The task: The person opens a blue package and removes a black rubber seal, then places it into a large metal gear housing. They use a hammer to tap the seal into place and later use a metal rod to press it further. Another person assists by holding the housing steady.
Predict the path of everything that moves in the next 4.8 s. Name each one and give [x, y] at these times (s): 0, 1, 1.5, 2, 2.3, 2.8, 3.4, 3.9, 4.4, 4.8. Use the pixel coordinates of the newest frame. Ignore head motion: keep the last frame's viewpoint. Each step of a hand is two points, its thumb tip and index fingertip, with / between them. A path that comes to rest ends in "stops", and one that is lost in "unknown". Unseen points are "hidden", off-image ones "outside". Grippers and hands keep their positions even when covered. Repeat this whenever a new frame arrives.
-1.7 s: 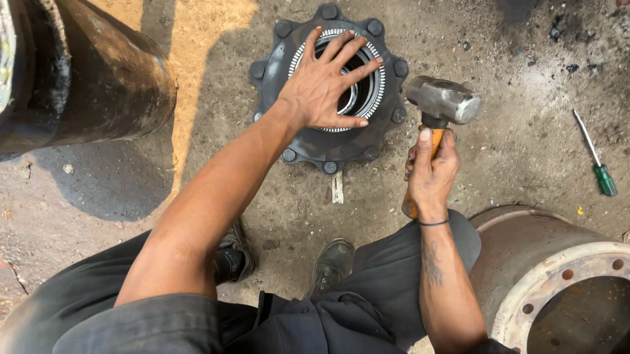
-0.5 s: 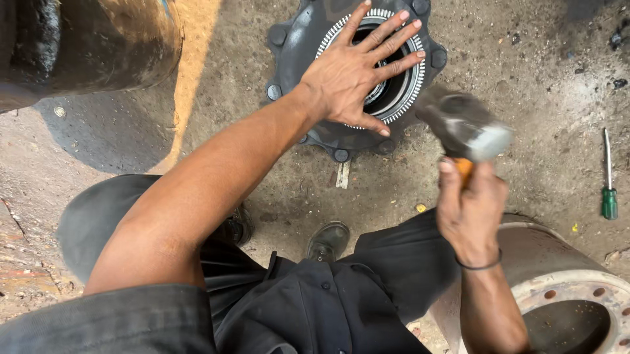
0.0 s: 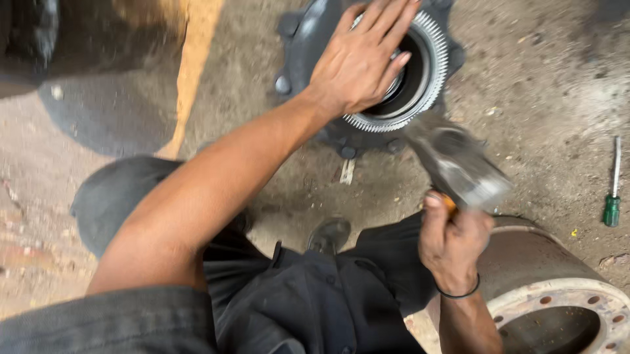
sledge hammer with orange handle: [453, 182] [580, 79] [440, 45] [486, 105] [483, 135] [472, 134] [472, 140] [519, 154] [533, 154] [495, 123]
left hand: [407, 53]/outside outside outside outside [416, 118]/[443, 40] [410, 110]/[435, 33] [412, 119]/[441, 42] [414, 124]/[440, 47] [412, 137]/[441, 52] [415, 137]/[440, 50]
right hand: [430, 195]/[436, 186] [542, 90]/[540, 91] [420, 38]/[450, 41] [482, 106]/[469, 109] [479, 135]/[465, 141] [462, 138]/[452, 142] [460, 147]/[462, 148] [497, 165]/[500, 152] [506, 166]/[496, 170] [481, 134]/[486, 132]

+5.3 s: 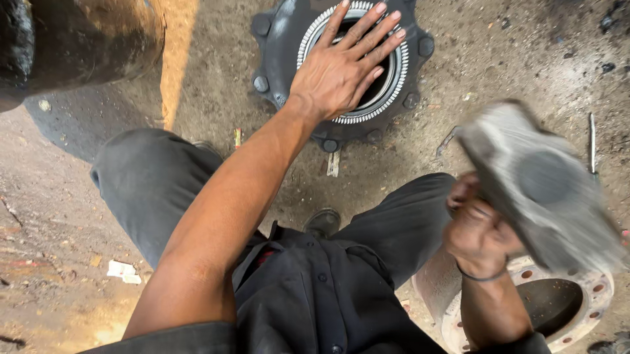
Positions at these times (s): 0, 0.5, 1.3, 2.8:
sledge hammer with orange handle: [522, 197] [515, 140] [437, 88] [515, 269]
right hand: [468, 185]/[461, 173] [490, 159]/[488, 134] [427, 97]/[445, 88] [429, 238]/[425, 201]

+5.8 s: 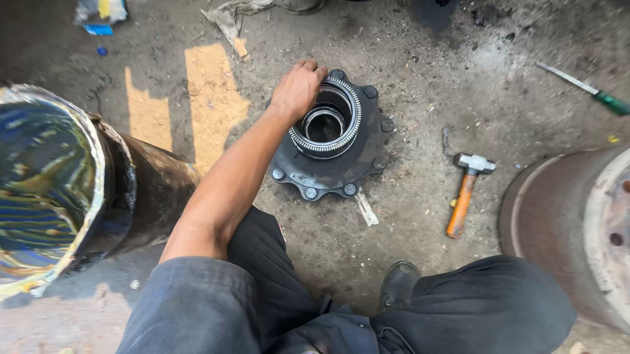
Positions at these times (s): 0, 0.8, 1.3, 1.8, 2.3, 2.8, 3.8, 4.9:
thin black seal ring: hidden [615, 246] [499, 141] [316, 113] [323, 113] [322, 113] [328, 114] [322, 115]
left hand: [313, 86]/[324, 69] [305, 88]/[312, 82] [313, 88]/[312, 89] [303, 79]/[298, 77] [306, 90]/[308, 88] [306, 88]/[307, 85] [304, 97]/[307, 90] [249, 92]/[243, 108]
right hand: [523, 333]/[531, 338] outside [532, 173]/[544, 166] [335, 142]/[335, 134] [329, 149]/[328, 139] [330, 150]/[330, 139] [363, 112]/[373, 100] [443, 196]/[473, 200]

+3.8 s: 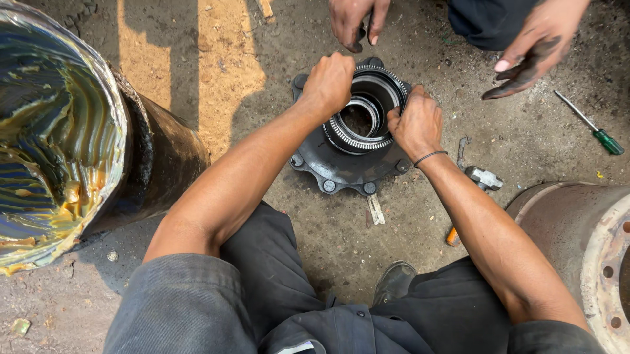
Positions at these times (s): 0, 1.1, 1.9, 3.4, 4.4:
sledge hammer with orange handle: [474, 192] [470, 195] [543, 173] [470, 201] [464, 217]
left hand: [338, 81]/[343, 73] [287, 65]/[270, 80] [338, 107]/[336, 114] [320, 105]/[320, 105] [333, 106]/[323, 116]
right hand: [399, 110]/[413, 99] [447, 204]/[472, 212] [536, 196]/[520, 189] [469, 224]/[479, 200] outside

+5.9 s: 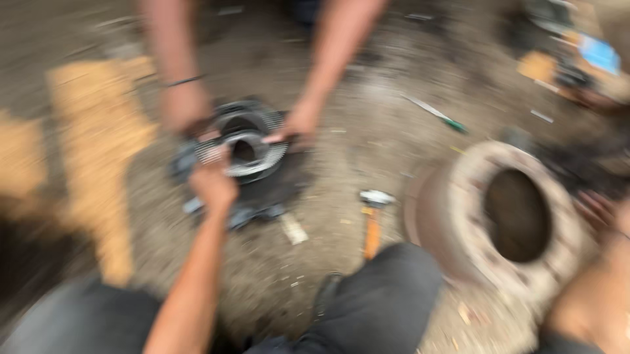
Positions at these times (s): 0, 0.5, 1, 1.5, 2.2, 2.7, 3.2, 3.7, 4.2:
sledge hammer with orange handle: [373, 218] [373, 218] [373, 218] [373, 218] [373, 218] [375, 216] [381, 203] [345, 107] [270, 140]
long steel bolt: hidden hidden [579, 133] [469, 189] [242, 127] [232, 130] [228, 134] stops
left hand: [225, 147]/[222, 150] [209, 147]/[213, 154] [211, 144]/[217, 154] [205, 154]/[196, 151] [256, 166]/[262, 177] [244, 164]/[258, 180] [235, 165]/[248, 182] [241, 168]/[253, 188] [242, 169]/[256, 188]
right hand: outside/[626, 185] outside/[611, 194] [594, 144]/[574, 151] [496, 148]/[498, 152] [245, 137]/[257, 132] [347, 212]/[356, 219] [366, 208]/[372, 212] [327, 133]/[328, 135] [269, 162]/[283, 158]

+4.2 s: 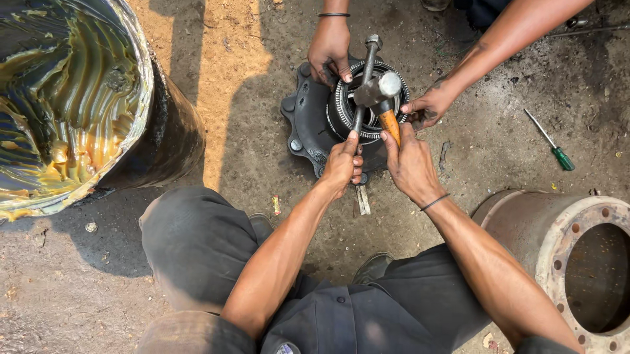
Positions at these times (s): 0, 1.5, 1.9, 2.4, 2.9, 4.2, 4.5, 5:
sledge hammer with orange handle: [385, 111] hidden [431, 132] [512, 137] [495, 143] [476, 151] [481, 153] [467, 167]
thin black seal ring: [371, 99] [371, 99] [371, 99] [371, 99] [376, 100] [284, 196] stops
long steel bolt: [363, 93] [365, 102] [374, 102] [384, 198] [366, 227] stops
left hand: [353, 131]/[358, 154] [352, 140]/[360, 163] [363, 140]/[368, 163] [361, 220]/[347, 221] [354, 99]/[339, 84] [327, 90]/[331, 81] [331, 87]/[335, 77] [375, 85]/[346, 59]

